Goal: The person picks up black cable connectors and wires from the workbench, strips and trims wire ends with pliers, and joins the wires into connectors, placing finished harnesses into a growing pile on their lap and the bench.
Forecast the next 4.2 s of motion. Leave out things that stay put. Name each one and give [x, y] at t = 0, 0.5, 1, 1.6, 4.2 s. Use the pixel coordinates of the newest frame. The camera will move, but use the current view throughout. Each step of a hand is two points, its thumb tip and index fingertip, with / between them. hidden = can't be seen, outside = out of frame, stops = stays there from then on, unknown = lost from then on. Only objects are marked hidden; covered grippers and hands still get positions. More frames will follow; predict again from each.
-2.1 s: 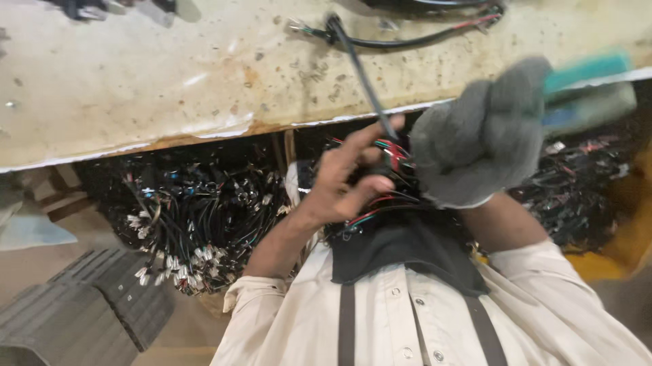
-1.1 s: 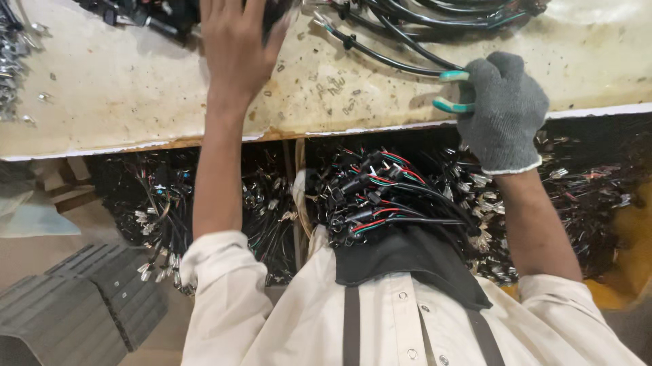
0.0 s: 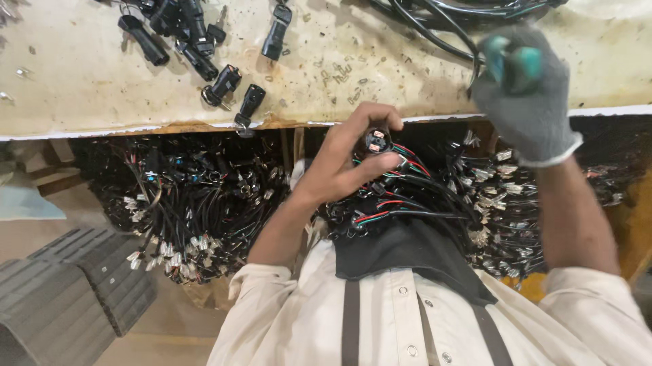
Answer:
teal-handled pliers: [509, 61] [475, 145] [610, 138] [497, 82] [462, 92]
black key switch connector: [376, 141] [392, 158] [389, 177] hidden hidden
black cable with coloured wire ends: [448, 22] [399, 71] [356, 113] hidden hidden
black cable with coloured wire ends: [426, 35] [426, 35] [426, 35] [437, 50] hidden
left hand: [396, 160]/[392, 126] [409, 165]/[418, 128] [417, 194]/[425, 130] [273, 92]/[254, 74] [390, 22]/outside
right hand: [477, 66]/[472, 45] [418, 164]/[414, 143] [422, 145]/[425, 127] [494, 91]/[517, 70] [474, 94]/[487, 89]

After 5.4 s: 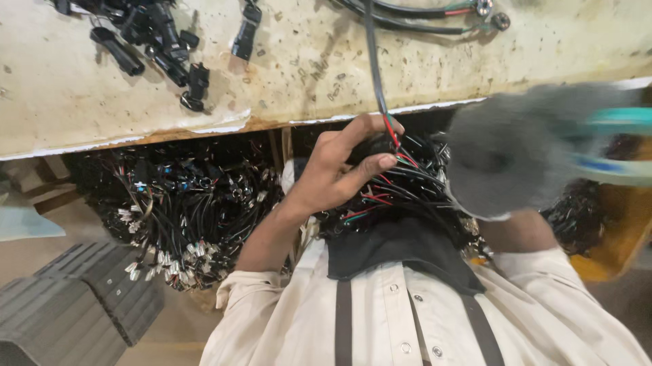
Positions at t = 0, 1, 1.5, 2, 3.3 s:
teal-handled pliers: [609, 144] [465, 90] [491, 68] [468, 127] [448, 94]
black key switch connector: [246, 35] [251, 26] [360, 114] [380, 145] hidden
black cable with coloured wire ends: [418, 27] [410, 34] [435, 12] [383, 56] hidden
black cable with coloured wire ends: [407, 12] [407, 12] [407, 12] [407, 12] [388, 15]
left hand: [390, 163]/[391, 135] [271, 52]/[235, 23] [377, 139]/[371, 108] [397, 154]/[398, 119] outside
right hand: [422, 135]/[427, 128] [465, 94]/[470, 74] [460, 69]/[475, 56] [407, 150]/[409, 143] [450, 92]/[457, 74]

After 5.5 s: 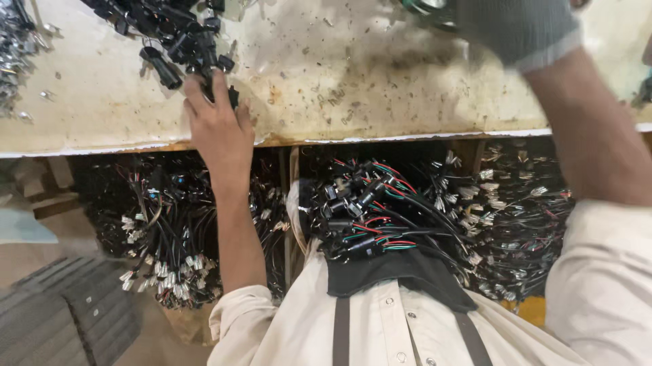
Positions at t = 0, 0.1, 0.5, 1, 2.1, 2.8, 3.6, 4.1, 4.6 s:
teal-handled pliers: hidden hidden [387, 62] [539, 103] [415, 213] [585, 92] [402, 127] [494, 219] [596, 206]
black key switch connector: [222, 94] [225, 90] [235, 93] [246, 123] [376, 162] [402, 172] hidden hidden hidden
bunch of black cables: hidden hidden [388, 19] [444, 36] stops
black cable with coloured wire ends: hidden hidden hidden [395, 94] [351, 99] [443, 203] hidden hidden hidden
black key switch connector: hidden hidden hidden [222, 39] [222, 39] [222, 39] [308, 107] [367, 155] [369, 175]
black cable with coloured wire ends: hidden hidden hidden hidden hidden hidden [356, 85] [393, 97] [327, 140]
left hand: [247, 95]/[216, 63] [247, 90]/[227, 66] [253, 85]/[231, 77] [234, 128]/[246, 107] [393, 170]/[396, 148] [405, 196]/[430, 154] unknown

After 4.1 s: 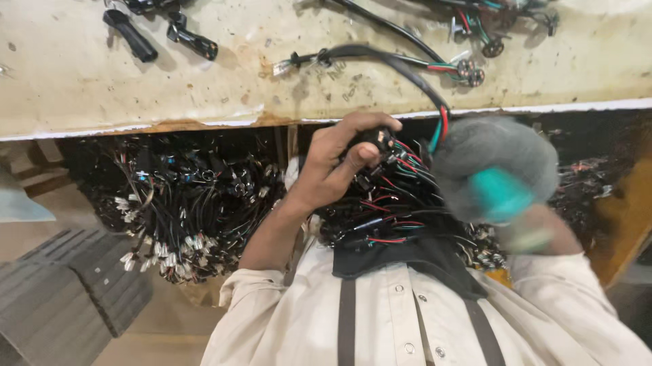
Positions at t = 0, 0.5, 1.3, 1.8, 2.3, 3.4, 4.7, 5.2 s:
teal-handled pliers: [507, 208] [622, 197] [456, 90] [413, 96] [407, 200] [469, 77] [603, 180] [547, 32]
black key switch connector: [373, 142] [375, 164] hidden hidden hidden hidden hidden hidden
black cable with coloured wire ends: [402, 69] [327, 120] hidden hidden hidden hidden hidden hidden
black key switch connector: [194, 42] [194, 42] [194, 43] [300, 96] [379, 149] hidden hidden hidden
black cable with coloured wire ends: [377, 54] [377, 54] [379, 60] [377, 90] [346, 73] hidden hidden hidden
black key switch connector: hidden hidden hidden hidden hidden outside [379, 142] [388, 143]
black cable with coloured wire ends: [392, 26] [392, 26] [392, 26] [392, 26] [392, 26] [415, 17] [345, 114] [491, 194]
left hand: [372, 147]/[383, 126] [393, 166]/[397, 142] [230, 75]/[242, 55] [286, 103]/[298, 70] [398, 155]/[404, 124] [177, 23]/outside [396, 152]/[405, 128] [387, 165]/[401, 136]
right hand: [416, 184]/[423, 174] [442, 157]/[445, 146] [460, 85]/[461, 73] [445, 101]/[441, 84] [408, 173]/[404, 158] [480, 93]/[483, 70] [480, 159]/[486, 150] [509, 59]/[544, 21]

